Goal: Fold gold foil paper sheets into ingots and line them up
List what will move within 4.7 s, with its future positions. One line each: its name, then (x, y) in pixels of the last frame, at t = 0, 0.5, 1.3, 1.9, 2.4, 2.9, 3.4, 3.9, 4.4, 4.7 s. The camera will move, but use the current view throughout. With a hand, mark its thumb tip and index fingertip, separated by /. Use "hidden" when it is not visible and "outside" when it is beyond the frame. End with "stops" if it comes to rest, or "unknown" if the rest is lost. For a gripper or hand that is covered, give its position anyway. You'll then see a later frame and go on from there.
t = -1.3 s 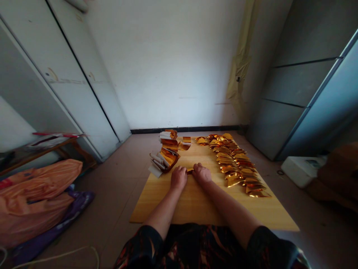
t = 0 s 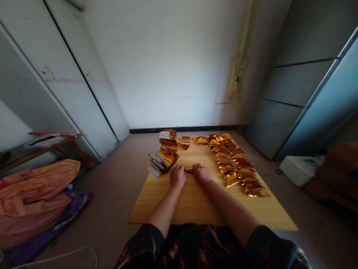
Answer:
left hand: (183, 171)/(185, 170) (181, 172)/(184, 169) (183, 172)/(184, 171) (183, 171)/(183, 174) (183, 170)/(183, 171) (185, 167)/(184, 164) (185, 171)/(185, 162) (185, 170)/(183, 160) stops

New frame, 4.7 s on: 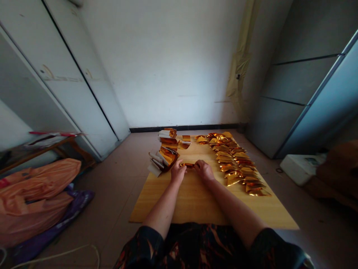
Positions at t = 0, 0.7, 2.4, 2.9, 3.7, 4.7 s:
gold foil paper ingot: (189, 165) (189, 163) hidden (227, 140) hidden hidden
left hand: (184, 167)/(183, 160) (184, 165)/(181, 160) (195, 165)/(195, 162) (195, 165)/(196, 163) (170, 159)/(174, 154) (171, 149)/(175, 144)

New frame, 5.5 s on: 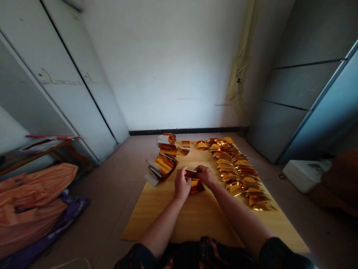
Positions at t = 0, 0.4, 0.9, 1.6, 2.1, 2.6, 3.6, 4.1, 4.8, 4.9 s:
gold foil sheet with white back: (194, 181) (191, 167) (194, 177) (191, 175) (190, 177) (191, 177) (192, 178) (192, 179) (191, 177) (191, 175)
left hand: (187, 177)/(187, 167) (182, 164)/(184, 163) (183, 187)/(191, 181) (184, 175)/(184, 176) (183, 175)/(183, 169) (186, 176)/(185, 177) (189, 183)/(186, 176) (185, 184)/(186, 175) (187, 182)/(188, 179) (187, 180)/(187, 181)
right hand: (198, 175)/(194, 171) (200, 166)/(196, 164) (201, 181)/(198, 180) (198, 173)/(197, 172) (197, 172)/(197, 171) (198, 173)/(197, 170) (198, 182)/(198, 177) (203, 181)/(198, 177) (197, 183)/(197, 180) (197, 181)/(196, 180)

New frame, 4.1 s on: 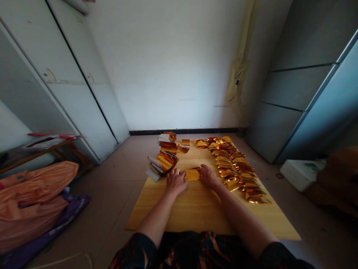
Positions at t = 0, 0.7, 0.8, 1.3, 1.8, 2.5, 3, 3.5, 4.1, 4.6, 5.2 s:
left hand: (185, 180)/(186, 172) (187, 178)/(187, 175) (187, 176)/(187, 177) (189, 172)/(188, 168) (189, 173)/(185, 163) (186, 172)/(186, 170) (183, 181)/(187, 184) (185, 184)/(186, 186) (186, 189)/(192, 183) (188, 188)/(191, 184) (183, 187)/(191, 182)
right hand: (202, 178)/(197, 174) (196, 179)/(196, 177) (196, 177)/(195, 176) (197, 169)/(197, 170) (196, 171)/(198, 167) (198, 170)/(201, 171) (200, 180)/(199, 183) (199, 180)/(199, 181) (200, 184)/(198, 185) (196, 192)/(194, 194) (199, 190)/(200, 194)

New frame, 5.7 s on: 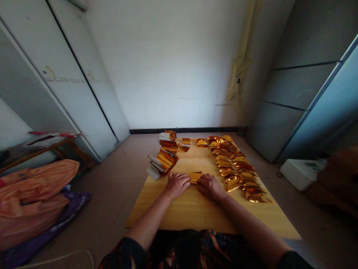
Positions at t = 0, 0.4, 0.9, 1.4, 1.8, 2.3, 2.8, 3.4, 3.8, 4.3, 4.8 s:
left hand: (189, 183)/(192, 180) (187, 175)/(186, 179) (186, 173)/(184, 176) (187, 174)/(185, 172) (187, 175)/(188, 177) (189, 177)/(188, 176) (185, 178)/(189, 177) (185, 180)/(188, 180) (187, 180)/(190, 181) (187, 176)/(186, 179) (188, 176)/(184, 176)
right hand: (199, 187)/(197, 184) (200, 174)/(199, 176) (199, 172)/(200, 174) (199, 173)/(199, 173) (200, 175)/(198, 176) (194, 178)/(198, 176) (204, 178)/(200, 175) (205, 179)/(200, 178) (203, 179)/(201, 180) (200, 174)/(202, 176) (201, 174)/(202, 175)

